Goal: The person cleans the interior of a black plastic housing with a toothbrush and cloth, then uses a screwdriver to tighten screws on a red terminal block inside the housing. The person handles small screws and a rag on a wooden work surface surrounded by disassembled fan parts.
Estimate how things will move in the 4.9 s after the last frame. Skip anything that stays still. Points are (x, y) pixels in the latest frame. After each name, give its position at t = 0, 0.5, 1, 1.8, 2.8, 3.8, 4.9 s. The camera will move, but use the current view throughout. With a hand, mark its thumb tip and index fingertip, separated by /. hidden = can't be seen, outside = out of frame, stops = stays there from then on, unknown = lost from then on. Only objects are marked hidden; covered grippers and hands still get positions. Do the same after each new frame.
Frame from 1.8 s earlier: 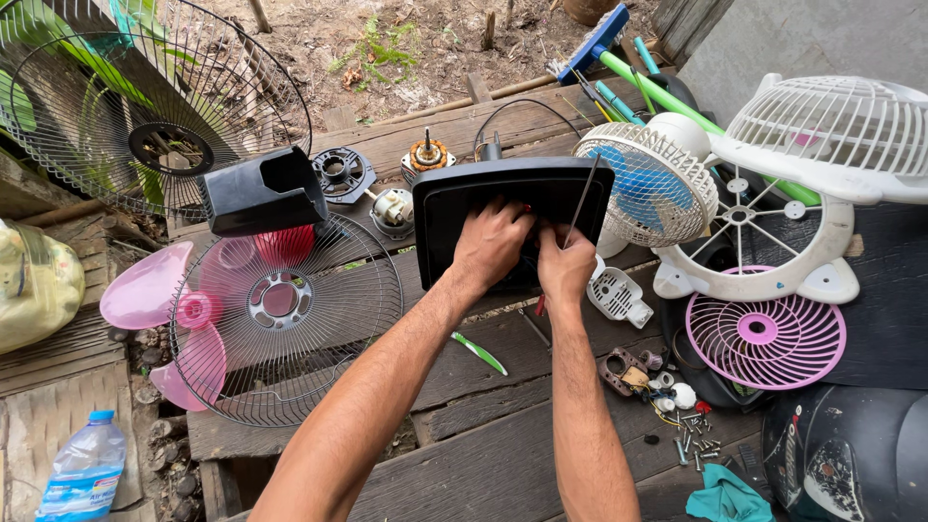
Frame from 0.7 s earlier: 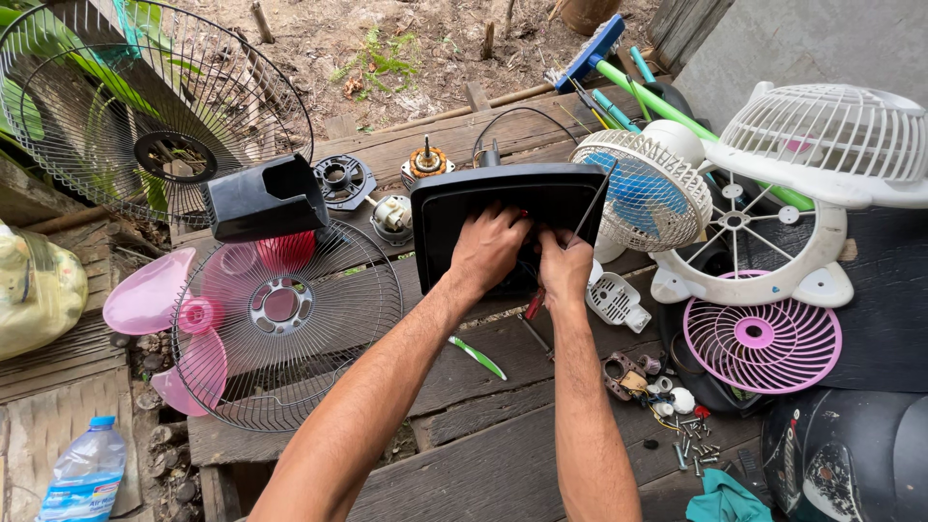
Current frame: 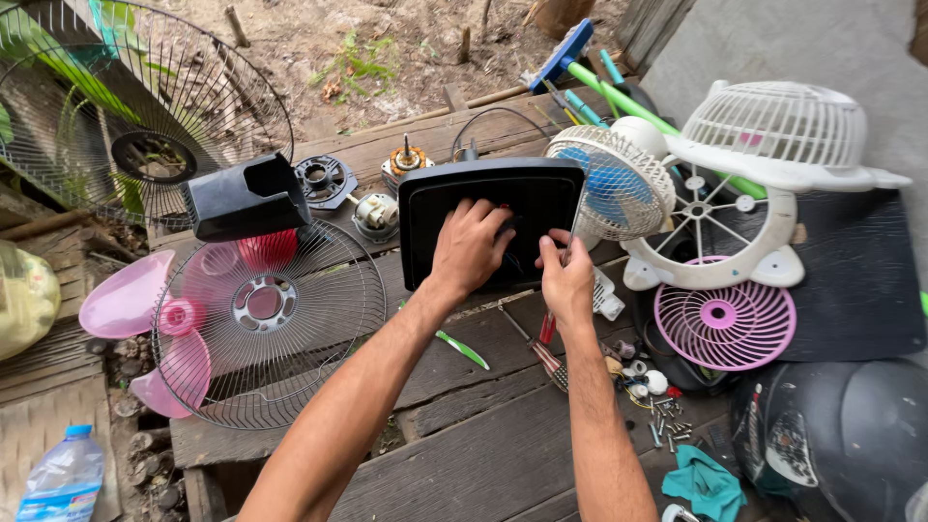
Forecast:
long red-handled screwdriver: (567, 258) (557, 311) (571, 341) (556, 331) stops
left hand: (509, 236)/(508, 218) (548, 282)/(557, 277) (550, 279)/(553, 281) (542, 280)/(545, 280) (541, 280)/(545, 281) (542, 290)/(551, 293) (545, 298)/(563, 296)
right hand: (547, 241)/(549, 237) (556, 317)/(555, 288) (565, 363)/(567, 327) (558, 361)/(556, 329) (553, 361)/(558, 344) (563, 383)/(558, 343) (564, 370)/(572, 347)

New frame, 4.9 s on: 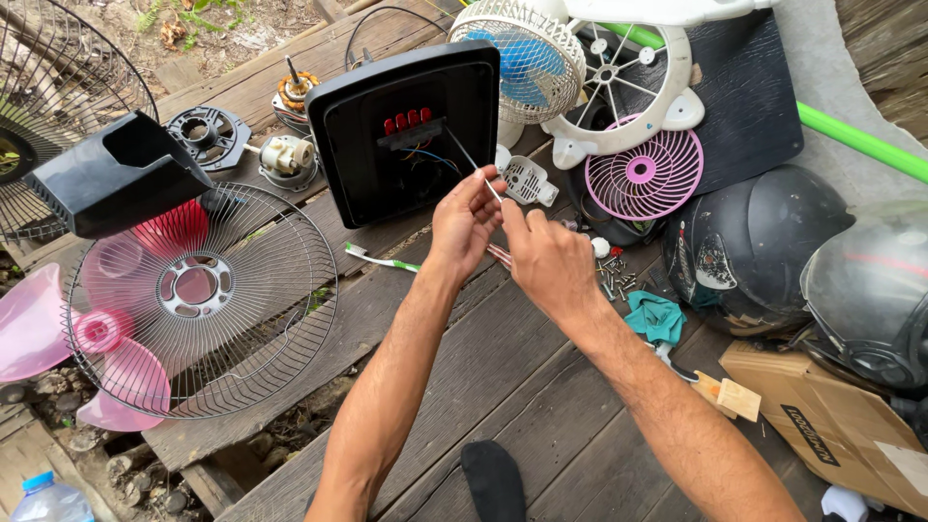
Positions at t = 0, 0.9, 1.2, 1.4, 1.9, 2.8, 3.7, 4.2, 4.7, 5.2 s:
left hand: (479, 177)/(495, 172) (498, 196)/(508, 196) (429, 167)/(432, 142) (396, 148)/(397, 139) (388, 141)/(386, 136) (381, 136)/(382, 136) (381, 136)/(381, 135) (382, 137)/(383, 135) (381, 137)/(381, 136) (381, 146)/(383, 139)
right hand: (511, 229)/(513, 207) (520, 229)/(512, 195) (507, 231)/(514, 214) (502, 226)/(514, 208) (506, 227)/(506, 200) (498, 231)/(504, 213) (503, 209)/(508, 201) (507, 223)/(500, 189) (504, 205)/(502, 200) (514, 224)/(511, 218)

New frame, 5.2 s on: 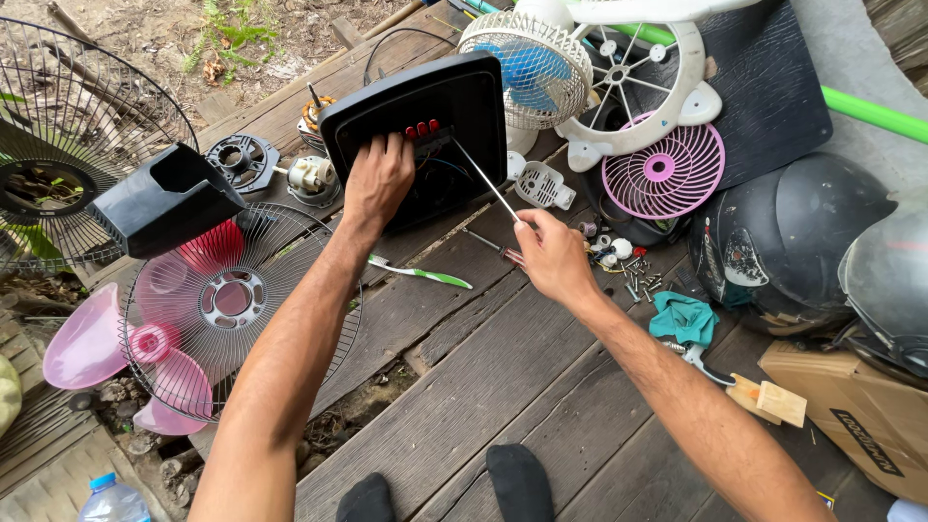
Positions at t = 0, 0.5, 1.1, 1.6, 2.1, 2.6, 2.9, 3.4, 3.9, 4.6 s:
long red-handled screwdriver: (509, 209) (490, 250) (463, 267) (446, 266) (446, 265) (440, 259) stops
left hand: (392, 156)/(393, 150) (407, 220)/(413, 207) (387, 278)/(391, 267) (405, 299)/(401, 286) (466, 296)/(464, 280) (569, 294)/(567, 281) (610, 295)/(609, 282) (618, 313)/(621, 299) (622, 322)/(652, 289) (621, 331)/(651, 288)
right hand: (519, 224)/(517, 218) (513, 267)/(511, 259) (487, 275)/(482, 268) (478, 274)/(476, 267) (496, 271)/(497, 263) (670, 263)/(669, 259) (677, 280)/(672, 270) (670, 271)/(669, 265) (663, 274)/(662, 267) (662, 265)/(663, 262)

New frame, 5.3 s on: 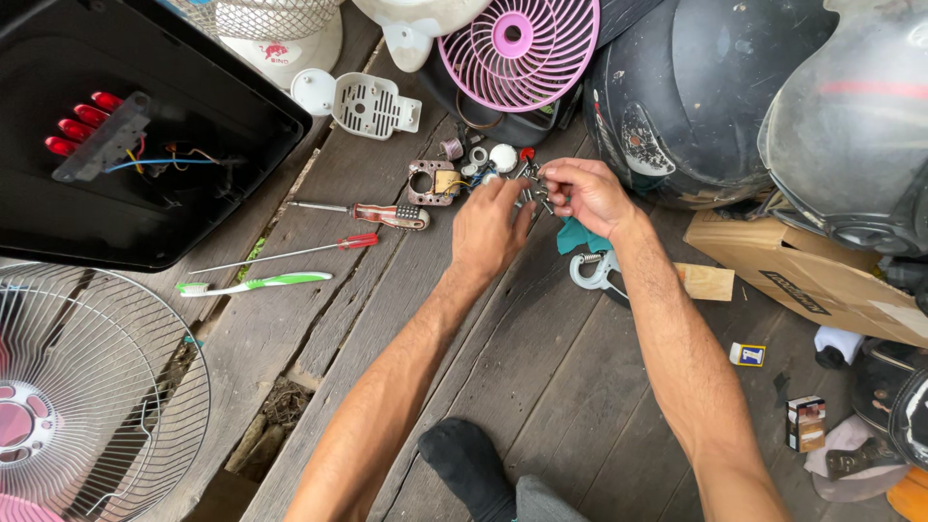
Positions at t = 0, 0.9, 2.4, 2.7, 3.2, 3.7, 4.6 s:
small metal screw: (538, 174) (544, 170) hidden hidden hidden (565, 178) (554, 179)
left hand: (533, 210)/(525, 187) (496, 206)/(489, 202) (523, 243)/(530, 233) (519, 241)/(525, 232) (507, 230)/(514, 217) (499, 225)/(508, 213) (504, 221)/(504, 215)
right hand: (552, 171)/(544, 173) (560, 176)/(549, 169) (589, 207)/(582, 180) (589, 198)/(583, 179) (563, 185)/(559, 173) (569, 180)/(572, 173) (558, 185)/(562, 168)

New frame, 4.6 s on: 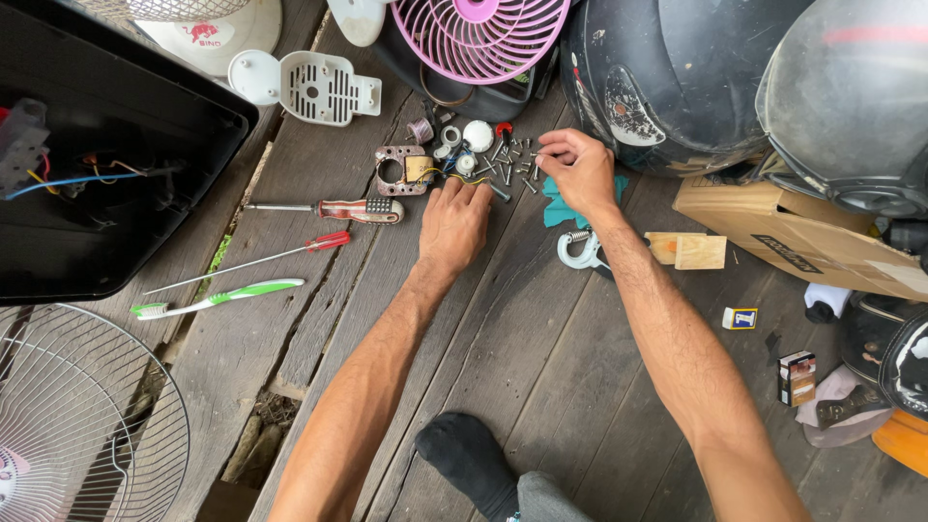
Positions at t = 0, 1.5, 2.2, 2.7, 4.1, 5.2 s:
small metal screw: (535, 154) (517, 142) (526, 163) (470, 181) hidden hidden
left hand: (485, 206)/(484, 200) (489, 200)/(478, 196) (506, 190)/(492, 180) (474, 200)/(467, 188) (461, 216)/(455, 209) (468, 224)/(463, 218)
right hand: (539, 160)/(542, 141) (526, 145)/(524, 133) (535, 160)/(526, 156) (482, 182)/(474, 170) (524, 164)/(513, 147) (526, 157)/(524, 149)

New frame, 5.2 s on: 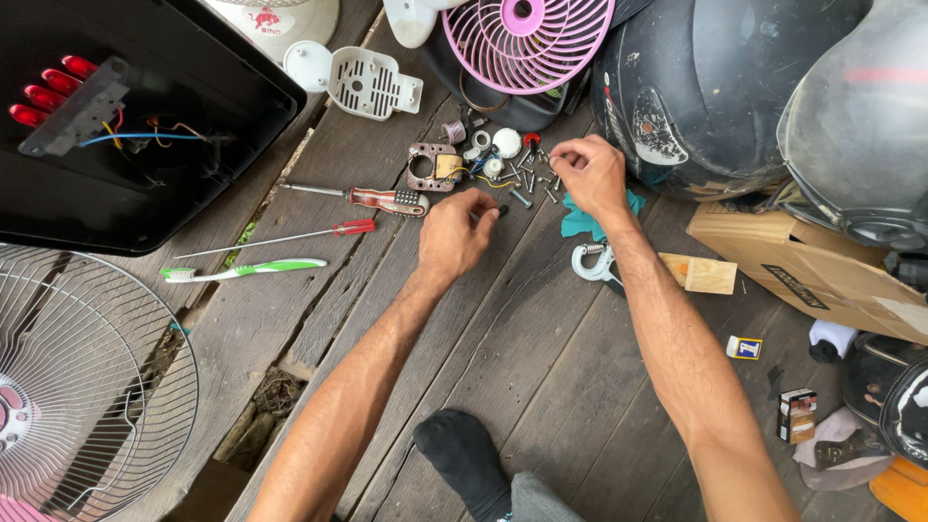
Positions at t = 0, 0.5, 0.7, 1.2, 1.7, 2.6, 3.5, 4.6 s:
left hand: (495, 215)/(490, 209) (499, 222)/(494, 214) (499, 222)/(494, 215) (502, 218)/(514, 191) (505, 222)/(514, 177) (508, 230)/(506, 184) (508, 237)/(512, 187) (502, 246)/(499, 187)
right hand: (553, 162)/(552, 155) (551, 163)/(551, 153) (549, 163)/(549, 153) (547, 179)/(546, 170) (558, 163)/(556, 158) (560, 162)/(558, 153) (556, 172)/(558, 165) (523, 194)/(516, 181)

